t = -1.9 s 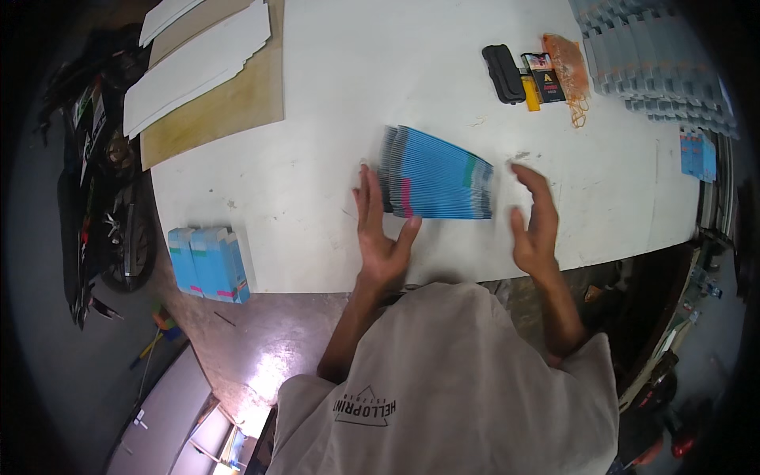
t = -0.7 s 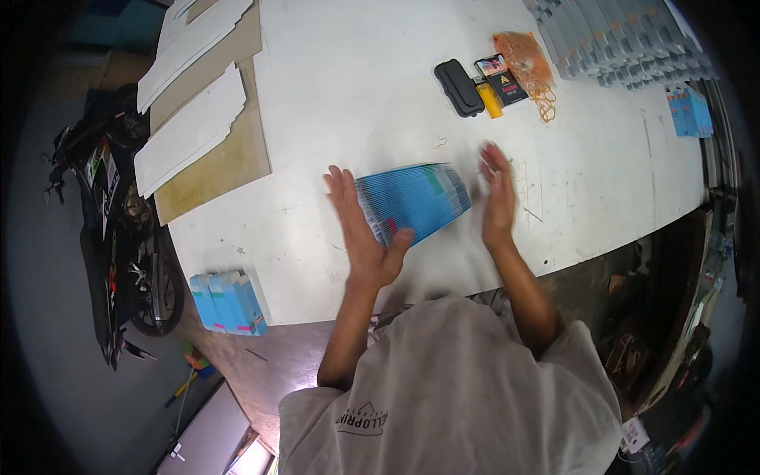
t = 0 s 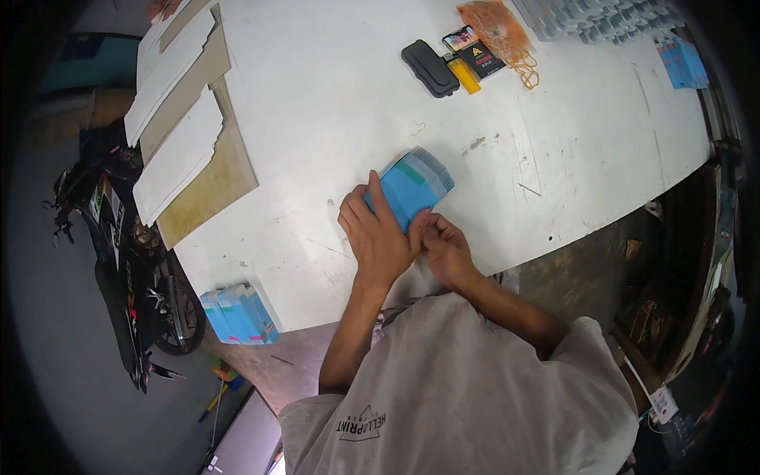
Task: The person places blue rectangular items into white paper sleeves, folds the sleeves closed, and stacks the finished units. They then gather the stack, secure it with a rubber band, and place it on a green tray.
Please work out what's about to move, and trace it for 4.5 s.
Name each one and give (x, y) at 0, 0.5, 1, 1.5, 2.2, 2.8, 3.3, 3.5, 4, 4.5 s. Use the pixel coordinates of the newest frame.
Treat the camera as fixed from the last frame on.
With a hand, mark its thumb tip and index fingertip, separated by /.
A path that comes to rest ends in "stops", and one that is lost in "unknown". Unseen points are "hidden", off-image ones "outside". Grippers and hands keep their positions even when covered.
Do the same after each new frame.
stack of blue folded cartons: (401, 197) (400, 193) (401, 188) (412, 194) (416, 196) (419, 201) (417, 218) (413, 223) (406, 230) (414, 217)
left hand: (425, 211)/(371, 174) (422, 207)/(369, 175) (424, 205)/(370, 179) (432, 203)/(386, 191) (439, 199)/(388, 188) (447, 220)/(392, 188) (417, 245)/(402, 181) (429, 258)/(381, 178) (368, 288)/(334, 207) (440, 240)/(389, 187)
right hand: (424, 231)/(418, 222) (400, 252)/(399, 244) (404, 248)/(399, 242) (420, 243)/(412, 243) (430, 259)/(426, 259) (452, 233)/(445, 231) (518, 207)/(517, 198) (503, 203)/(494, 173) (480, 218)/(440, 153) (525, 195)/(495, 143)

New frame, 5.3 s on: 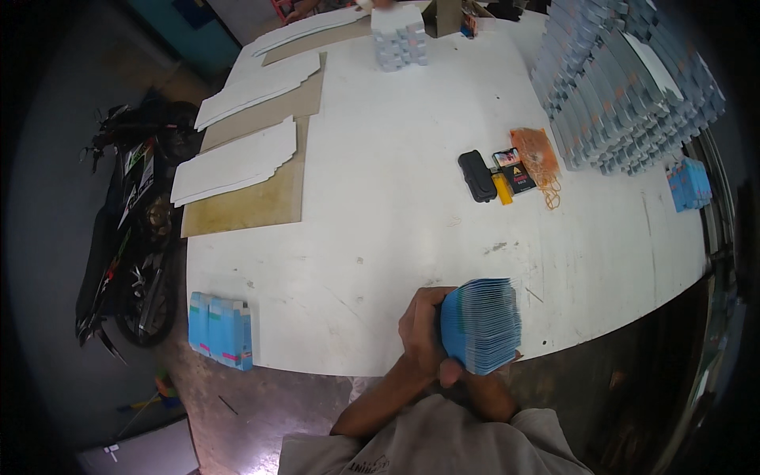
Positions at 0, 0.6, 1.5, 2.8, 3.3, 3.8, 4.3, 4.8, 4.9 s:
stack of blue folded cartons: (479, 325) (443, 302) (398, 278) (272, 333) (256, 337) stops
yellowish cardboard sheet: (245, 178) (245, 178) (245, 178) (245, 178) (252, 190) (290, 228) (305, 230) (346, 248) (369, 247)
fanned pile of white carton blanks: (234, 160) (234, 160) (234, 160) (234, 160) (240, 168) (283, 198) (303, 196) (369, 217) (394, 224)
left hand: (477, 351)/(447, 288) (421, 327)/(422, 283) (405, 323)/(348, 249) (304, 340)/(248, 334) (299, 345)/(239, 335) (327, 314)/(309, 303) (303, 284)/(297, 288) (324, 303)/(305, 293) (330, 306)/(313, 292)
right hand: (501, 336)/(472, 297) (503, 286)/(466, 278) (463, 278)/(463, 225) (352, 283)/(347, 256) (314, 258)/(316, 219) (375, 269)/(378, 236) (414, 187)/(426, 181) (481, 265)/(460, 276) (494, 291)/(473, 299)

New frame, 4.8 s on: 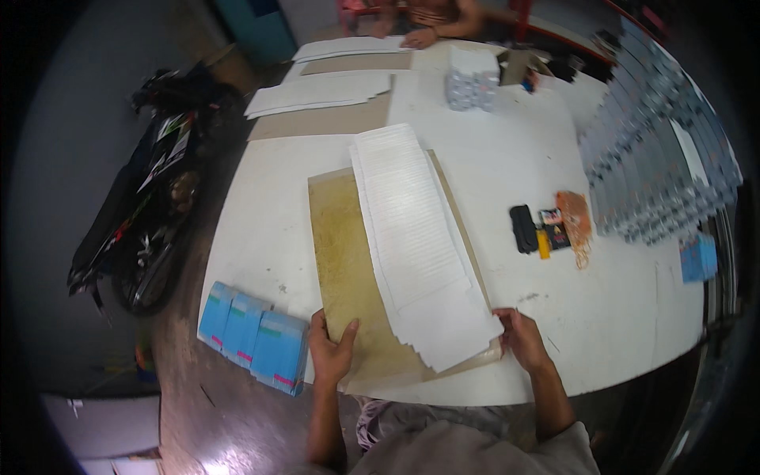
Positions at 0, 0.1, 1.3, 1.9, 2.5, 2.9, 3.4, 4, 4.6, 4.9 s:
yellowish cardboard sheet: (392, 273) (415, 277) (599, 310) (666, 258) (716, 181) hidden hidden hidden hidden hidden
fanned pile of white carton blanks: (418, 247) (440, 259) (602, 340) (595, 343) stops
fanned pile of blue folded cartons: hidden hidden hidden hidden hidden hidden hidden hidden (483, 335) (471, 343)
left hand: (355, 322)/(337, 309) (362, 326)/(346, 309) (578, 272)/(584, 245) (631, 227)/(660, 215) (565, 349)/(597, 289) (464, 417)/(482, 399) (446, 448)/(479, 422) (479, 373)/(488, 349) (453, 356)/(476, 335) (455, 360)/(486, 340)
right hand: (513, 310)/(489, 317) (520, 335)/(497, 341) (546, 419)/(527, 405) (547, 415)/(549, 408) (712, 290)/(712, 272) unknown

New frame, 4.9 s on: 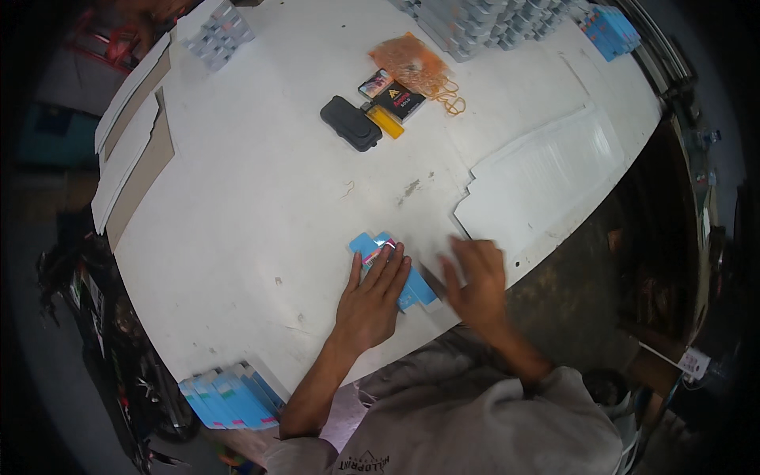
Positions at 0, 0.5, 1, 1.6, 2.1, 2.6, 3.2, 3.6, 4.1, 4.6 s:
fanned pile of blue folded cartons: (392, 273) (385, 289) (394, 291) (399, 292) (399, 294) (408, 295) (410, 295) (415, 288) (407, 285) (410, 291)
left hand: (390, 299)/(405, 260) (423, 321)/(408, 265) (420, 303)/(412, 262) (421, 308)/(423, 269) (419, 306)/(425, 268) (430, 310)/(434, 274) (437, 312)/(440, 278) (434, 306)/(445, 268) stops
right hand: (446, 259)/(453, 238) (411, 301)/(405, 279) (455, 278)/(467, 244) (429, 299)/(430, 280) (449, 277)/(451, 252) (460, 274)/(464, 240) (467, 271)/(474, 239) (480, 257)/(487, 233) (450, 286)/(451, 267) (463, 270)/(470, 241)

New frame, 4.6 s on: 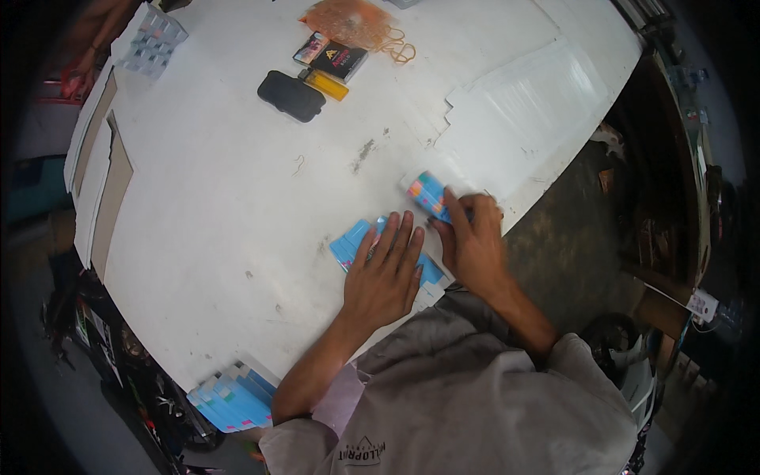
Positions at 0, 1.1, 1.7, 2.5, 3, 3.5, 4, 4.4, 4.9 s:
left hand: (420, 273)/(417, 232) (430, 283)/(427, 237) (423, 274)/(423, 234) (422, 271)/(426, 226) (429, 260)/(428, 217) (439, 265)/(436, 220) (444, 276)/(446, 221) (440, 266)/(441, 219) (438, 266)/(439, 217)
right hand: (441, 230)/(443, 198) (462, 204)/(466, 173) (453, 232)/(449, 224) (441, 244)/(436, 220) (461, 213)/(457, 186) (472, 203)/(471, 175) (491, 176)/(495, 148) (450, 242)/(452, 224) (464, 218)/(462, 196)

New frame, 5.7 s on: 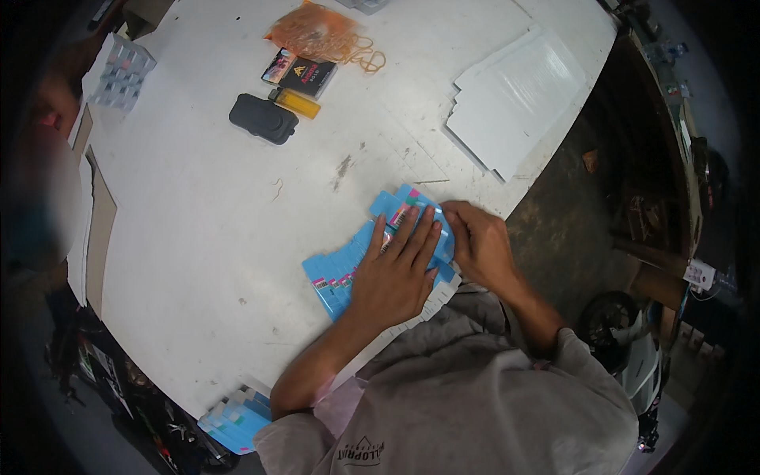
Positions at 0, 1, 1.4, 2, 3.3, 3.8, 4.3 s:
right hand: (450, 217)/(442, 209) (335, 351)/(347, 319) (447, 186)/(445, 154) (443, 246)/(437, 222) (462, 196)/(465, 163) (480, 172)/(482, 147) (445, 242)/(438, 230)

